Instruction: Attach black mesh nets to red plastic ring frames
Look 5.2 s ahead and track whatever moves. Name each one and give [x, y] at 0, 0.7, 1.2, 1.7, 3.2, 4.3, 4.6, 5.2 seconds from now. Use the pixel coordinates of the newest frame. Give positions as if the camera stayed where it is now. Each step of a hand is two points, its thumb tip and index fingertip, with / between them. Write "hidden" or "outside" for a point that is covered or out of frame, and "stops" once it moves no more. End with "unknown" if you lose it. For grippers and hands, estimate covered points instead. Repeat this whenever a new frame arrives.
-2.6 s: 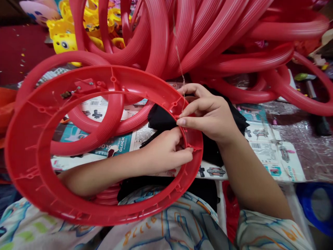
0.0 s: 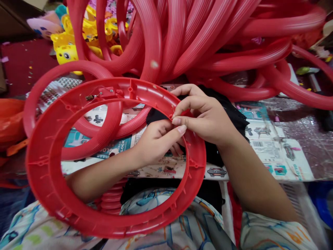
red plastic ring frame half with wiring: [116, 158] [115, 158] [114, 161] [116, 165] [122, 165] [127, 164] [126, 164] [119, 160]
left hand: [189, 127]/[185, 138] [187, 132]/[187, 135] [193, 144]/[191, 145] [192, 146]/[190, 149] [198, 156]/[193, 161] [193, 150]/[190, 161] [188, 145]/[175, 156] [190, 137]/[188, 134]
right hand: [169, 122]/[174, 119] [169, 117]/[168, 116] [167, 122]/[169, 107] [176, 130]/[175, 125] [178, 135]/[179, 129] [178, 134]/[178, 131] [174, 133]/[175, 131] [173, 127]/[173, 125]

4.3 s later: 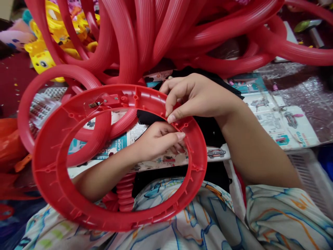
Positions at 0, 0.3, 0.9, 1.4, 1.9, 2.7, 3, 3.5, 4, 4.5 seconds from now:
red plastic ring frame half with wiring: [120, 158] [120, 158] [112, 155] [95, 146] [97, 149] [103, 152] [103, 150] [104, 154] [108, 156] [112, 158]
left hand: [187, 133]/[186, 145] [182, 130]/[170, 144] [182, 121]/[180, 119] [179, 133]/[181, 131] [184, 140]/[187, 139] [191, 143]/[190, 143] [186, 123]/[185, 131] [176, 129]/[175, 130] [181, 136]/[183, 135] [185, 142]/[188, 143]
right hand: [166, 120]/[167, 116] [165, 119]/[165, 117] [162, 114]/[162, 112] [157, 110]/[160, 108] [159, 115]/[163, 114] [158, 117]/[164, 111] [160, 115]/[164, 110] [152, 111]/[158, 109] [154, 113]/[158, 110] [158, 115]/[163, 114]

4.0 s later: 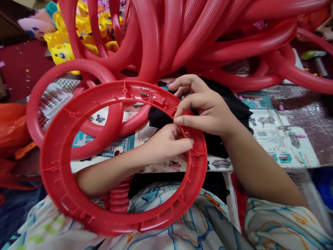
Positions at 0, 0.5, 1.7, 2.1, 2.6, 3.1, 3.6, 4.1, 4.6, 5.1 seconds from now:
red plastic ring frame half with wiring: [123, 158] [126, 160] [127, 158] [127, 159] [131, 164] [130, 160] [128, 157] [125, 157] [116, 152] [123, 156]
left hand: [192, 145]/[195, 145] [195, 151]/[198, 153] [194, 135]/[195, 134] [192, 140]/[194, 141] [199, 151]/[199, 152] [202, 141]/[200, 145] [191, 123]/[193, 127] [191, 141]/[196, 144] [188, 141]/[191, 142] [190, 141]/[194, 139]
right hand: [174, 121]/[175, 118] [175, 123]/[179, 122] [176, 121]/[179, 119] [174, 117]/[176, 117] [173, 121]/[175, 121] [171, 118]/[175, 119] [171, 111]/[172, 111] [176, 119]/[177, 119] [175, 118]/[173, 117] [181, 104]/[175, 97]

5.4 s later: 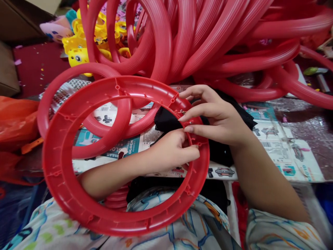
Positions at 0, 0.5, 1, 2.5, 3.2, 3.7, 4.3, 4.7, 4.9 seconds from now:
red plastic ring frame half with wiring: [126, 156] [125, 156] [116, 154] [117, 152] [114, 155] [116, 156] [121, 156] [116, 153] [117, 153]
left hand: [195, 152]/[199, 153] [199, 155]/[200, 152] [200, 151]/[198, 148] [195, 141]/[195, 135] [191, 130]/[195, 126] [195, 143]/[198, 139] [200, 137]/[201, 140] [196, 141]/[201, 137] [194, 145]/[197, 141]
right hand: [184, 130]/[179, 123] [186, 127]/[184, 123] [194, 122]/[188, 124] [188, 118]/[192, 120] [193, 119]/[188, 118] [192, 118]/[189, 116] [195, 122]/[194, 122] [197, 129]/[193, 132] [193, 131]/[188, 134]

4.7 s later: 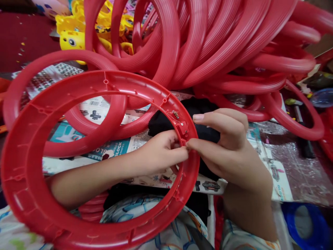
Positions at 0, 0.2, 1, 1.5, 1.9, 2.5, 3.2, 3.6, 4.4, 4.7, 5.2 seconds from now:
red plastic ring frame half with wiring: [100, 160] [101, 160] [101, 164] [103, 169] [106, 168] [107, 168] [105, 168] [105, 173] [102, 160] [108, 167] [105, 167]
left hand: [189, 154]/[194, 151] [186, 158]/[190, 154] [191, 162]/[194, 159] [187, 151]/[195, 150] [188, 151]/[193, 151] [187, 151]/[194, 149] [186, 151]/[194, 149] [186, 150]/[194, 153] [189, 154]/[189, 152] [190, 154]/[192, 153] [191, 152]/[190, 150]
right hand: [192, 144]/[188, 147] [187, 144]/[183, 147] [189, 137]/[188, 140] [190, 135]/[186, 140] [187, 137]/[185, 137] [188, 137]/[186, 140] [190, 137]/[187, 137] [190, 134]/[184, 138] [180, 132]/[183, 126] [186, 135]/[184, 135] [185, 133]/[184, 131]

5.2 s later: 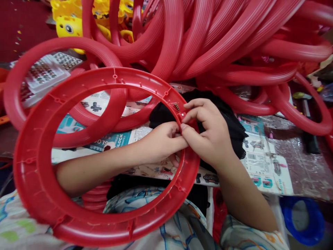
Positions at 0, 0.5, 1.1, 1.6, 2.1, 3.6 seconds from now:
red plastic ring frame half with wiring: [106, 156] [104, 149] [109, 150] [107, 150] [102, 145] [70, 84]
left hand: [193, 144]/[192, 142] [191, 143]/[193, 139] [196, 140]/[197, 141] [186, 106]/[184, 117] [182, 102]/[181, 113] [159, 70]/[151, 73]

